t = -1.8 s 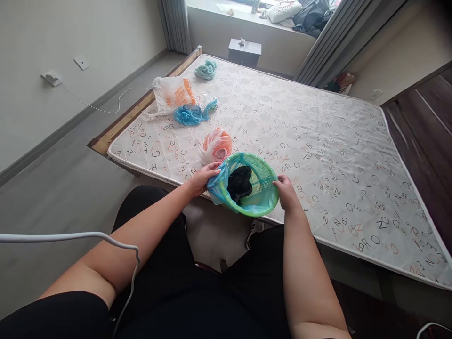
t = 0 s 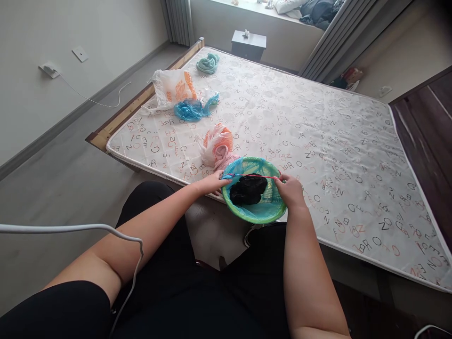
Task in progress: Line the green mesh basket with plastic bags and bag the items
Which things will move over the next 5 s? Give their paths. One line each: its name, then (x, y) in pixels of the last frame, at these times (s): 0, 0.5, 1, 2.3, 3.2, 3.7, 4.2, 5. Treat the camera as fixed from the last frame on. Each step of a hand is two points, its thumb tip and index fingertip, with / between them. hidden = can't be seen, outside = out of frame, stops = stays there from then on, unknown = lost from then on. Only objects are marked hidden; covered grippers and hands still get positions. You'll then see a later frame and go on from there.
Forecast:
green mesh basket: (254, 191) (262, 185) (259, 183) (248, 183) stops
blue plastic bag with red drawstring: (252, 190) (260, 183) (258, 181) (248, 177) (251, 181) (253, 179) (257, 183) (254, 181)
left hand: (234, 181)/(230, 175) (239, 187)/(233, 184) (234, 180)/(229, 179) (202, 140)/(207, 132) (203, 145)/(230, 152) (209, 148)/(233, 156) (205, 144)/(226, 148) (204, 147)/(226, 154)
right hand: (275, 177)/(279, 185) (283, 180)/(284, 186) (294, 171)/(284, 175) (307, 175)/(300, 189) (322, 183)/(314, 177) (327, 179)/(328, 159) (311, 174)/(316, 159) (311, 171)/(317, 159)

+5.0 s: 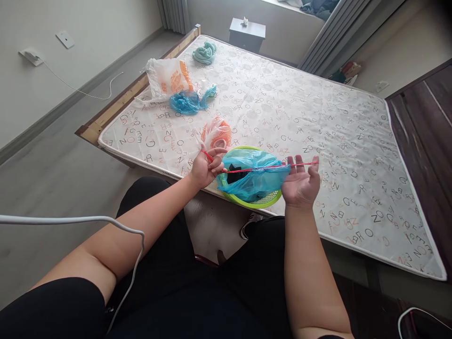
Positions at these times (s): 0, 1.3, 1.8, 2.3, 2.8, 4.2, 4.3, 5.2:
blue plastic bag with red drawstring: (253, 175) (239, 182) stops
left hand: (202, 140)/(224, 148) (250, 182)/(248, 190) (243, 174)/(248, 172) (249, 181)/(248, 181) (244, 177)/(246, 179) (247, 173)/(241, 174) stops
right hand: (311, 165)/(317, 153) (263, 162)/(266, 165) (255, 174)/(251, 155) (246, 168)/(236, 159) (241, 172)/(232, 165) (247, 170)/(249, 170) (247, 172)/(248, 170) (235, 179)/(237, 168)

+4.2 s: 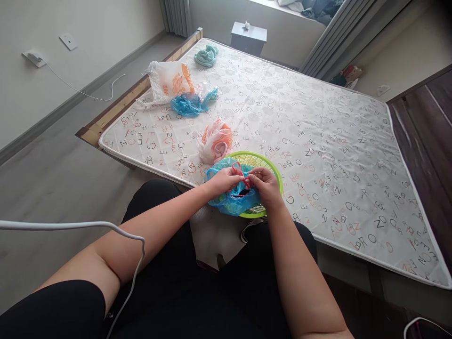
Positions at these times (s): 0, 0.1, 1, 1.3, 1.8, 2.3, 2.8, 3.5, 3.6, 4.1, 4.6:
blue plastic bag with red drawstring: (234, 188) (234, 189) (237, 187) (237, 187) (237, 188) (237, 188) (237, 188) (240, 186) (243, 184) (244, 179) (240, 179)
left hand: (248, 177)/(242, 179) (248, 176)/(241, 178) (247, 178)/(243, 179) (250, 179)/(242, 180) (249, 179)/(242, 180) (250, 180)/(244, 180) (251, 178)/(243, 180) (242, 169)/(237, 172) (236, 162)/(231, 164) (216, 148)/(213, 150) (209, 138)/(219, 146)
right hand: (249, 175)/(250, 175) (248, 176)/(250, 175) (236, 184)/(238, 172) (237, 183)/(236, 185) (240, 179)/(243, 180) (244, 179)/(242, 176) (246, 176)/(244, 173) (268, 165)/(269, 166) (273, 164)/(274, 165) (278, 167)/(276, 166) (256, 174)/(253, 173)

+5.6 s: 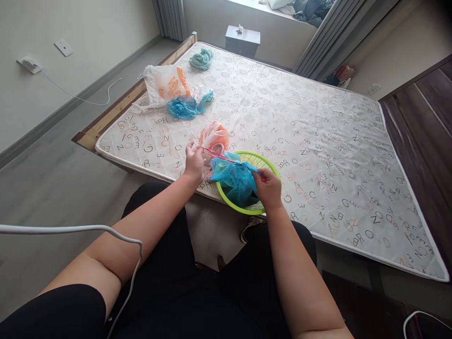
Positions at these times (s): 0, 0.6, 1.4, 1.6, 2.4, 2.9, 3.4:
left hand: (203, 145)/(196, 141) (230, 165)/(227, 149) (235, 167)/(237, 165) (236, 170)/(237, 168) (236, 173)/(237, 169) (233, 166)/(233, 159) (242, 182)/(241, 158)
right hand: (253, 172)/(252, 174) (257, 170)/(256, 173) (234, 180)/(243, 161) (232, 182)/(238, 165) (241, 176)/(239, 171) (235, 180)/(235, 176) (250, 170)/(250, 168)

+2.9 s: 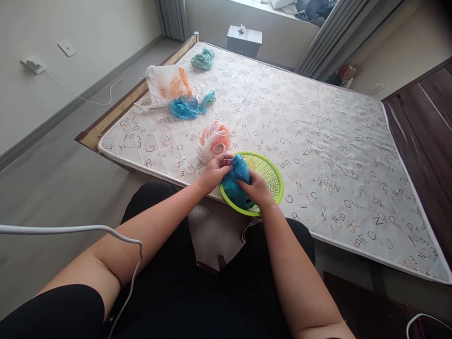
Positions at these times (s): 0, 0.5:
left hand: (235, 166)/(235, 159) (243, 182)/(243, 158)
right hand: (237, 180)/(236, 175) (252, 170)/(252, 167)

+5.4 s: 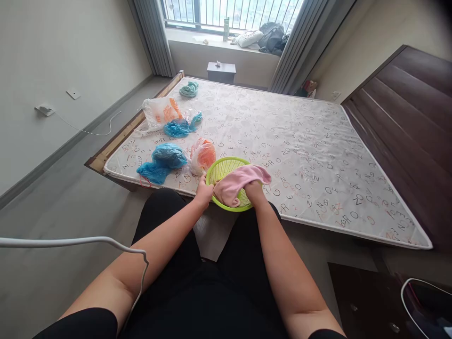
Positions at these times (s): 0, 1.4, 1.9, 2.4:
left hand: (217, 185)/(211, 173) (215, 187)/(214, 183) (216, 185)/(218, 184) (219, 191)/(223, 182)

